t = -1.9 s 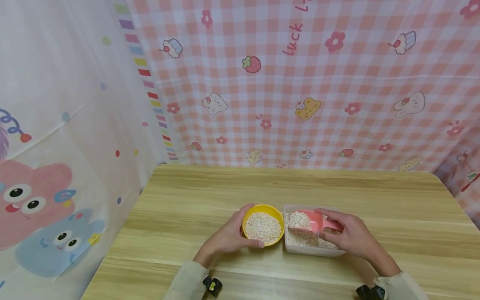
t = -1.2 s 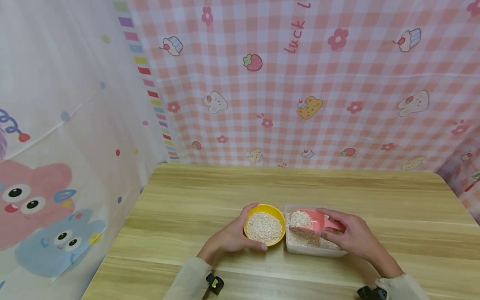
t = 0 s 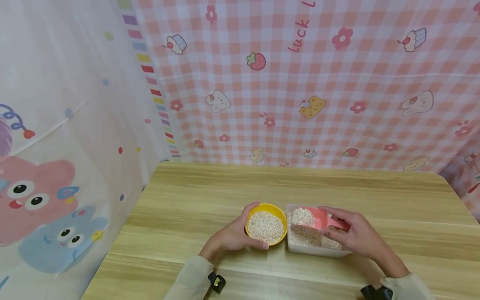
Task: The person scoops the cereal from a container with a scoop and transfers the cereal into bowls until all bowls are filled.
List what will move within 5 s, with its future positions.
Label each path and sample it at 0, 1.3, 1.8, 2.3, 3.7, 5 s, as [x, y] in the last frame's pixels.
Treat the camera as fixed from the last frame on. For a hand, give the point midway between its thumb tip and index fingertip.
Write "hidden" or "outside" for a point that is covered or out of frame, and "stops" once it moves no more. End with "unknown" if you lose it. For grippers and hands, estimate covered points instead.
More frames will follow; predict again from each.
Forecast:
pink plastic scoop: [315, 219] [295, 212] [292, 209] [289, 208] [288, 207] [293, 206]
right hand: [315, 217] [296, 210] [289, 209] [286, 207] [286, 207] [293, 206]

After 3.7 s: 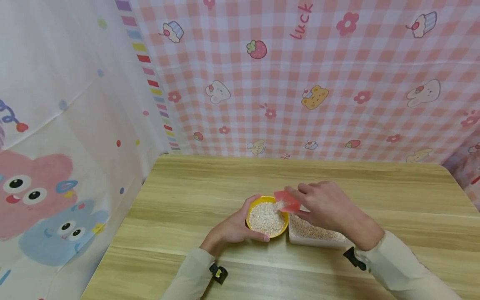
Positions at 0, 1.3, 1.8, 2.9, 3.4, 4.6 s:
pink plastic scoop: [289, 201] [294, 199] [320, 205] [337, 222] [332, 226] [316, 224]
left hand: [263, 211] [263, 212] [263, 211] [267, 204] [286, 212] [292, 214]
right hand: [287, 201] [295, 200] [319, 206] [332, 220] [328, 223] [310, 221]

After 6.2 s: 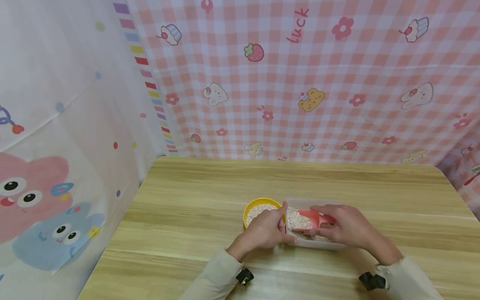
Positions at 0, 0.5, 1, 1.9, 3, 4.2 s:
left hand: [289, 216] [289, 216] [289, 216] [289, 214] [261, 206] [259, 211]

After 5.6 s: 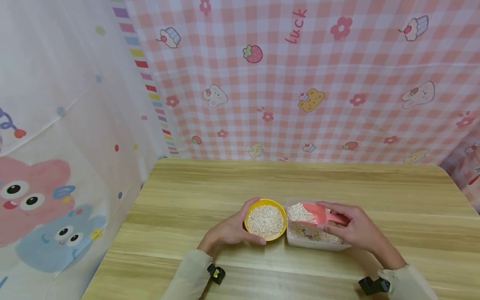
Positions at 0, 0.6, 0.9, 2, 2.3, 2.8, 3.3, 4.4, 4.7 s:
pink plastic scoop: [313, 214] [311, 211] [308, 210] [297, 212] [295, 212] [294, 215] [292, 216] [276, 218] [273, 215]
right hand: [314, 213] [310, 210] [306, 208] [292, 210] [291, 211] [288, 213] [285, 215] [269, 217] [266, 212]

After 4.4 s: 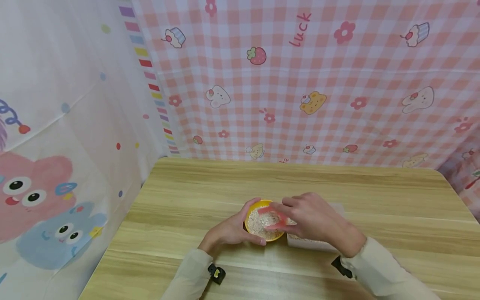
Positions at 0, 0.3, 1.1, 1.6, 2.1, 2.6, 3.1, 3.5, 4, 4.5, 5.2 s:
pink plastic scoop: [277, 218] [274, 215] [279, 206] [301, 211] [320, 220] [327, 219] [334, 223] [328, 228] [320, 230] [311, 229] [308, 221]
left hand: [261, 214] [261, 214] [262, 215] [261, 215] [261, 215] [261, 215] [265, 208] [288, 216] stops
right hand: [270, 218] [268, 212] [278, 205] [299, 211] [317, 217] [323, 217] [329, 222] [324, 225] [315, 226] [307, 227] [305, 219]

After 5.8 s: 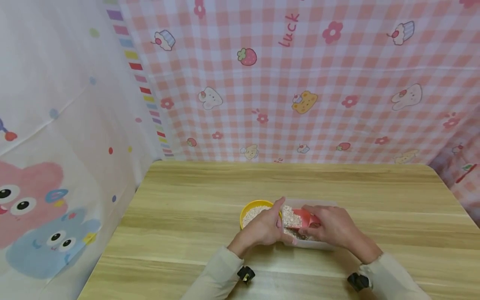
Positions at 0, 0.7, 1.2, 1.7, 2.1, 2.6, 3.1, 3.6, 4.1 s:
left hand: [286, 215] [286, 215] [286, 215] [286, 215] [286, 214] [282, 213] [273, 208] [254, 208] [254, 215]
right hand: [297, 218] [301, 220] [305, 219] [305, 217] stops

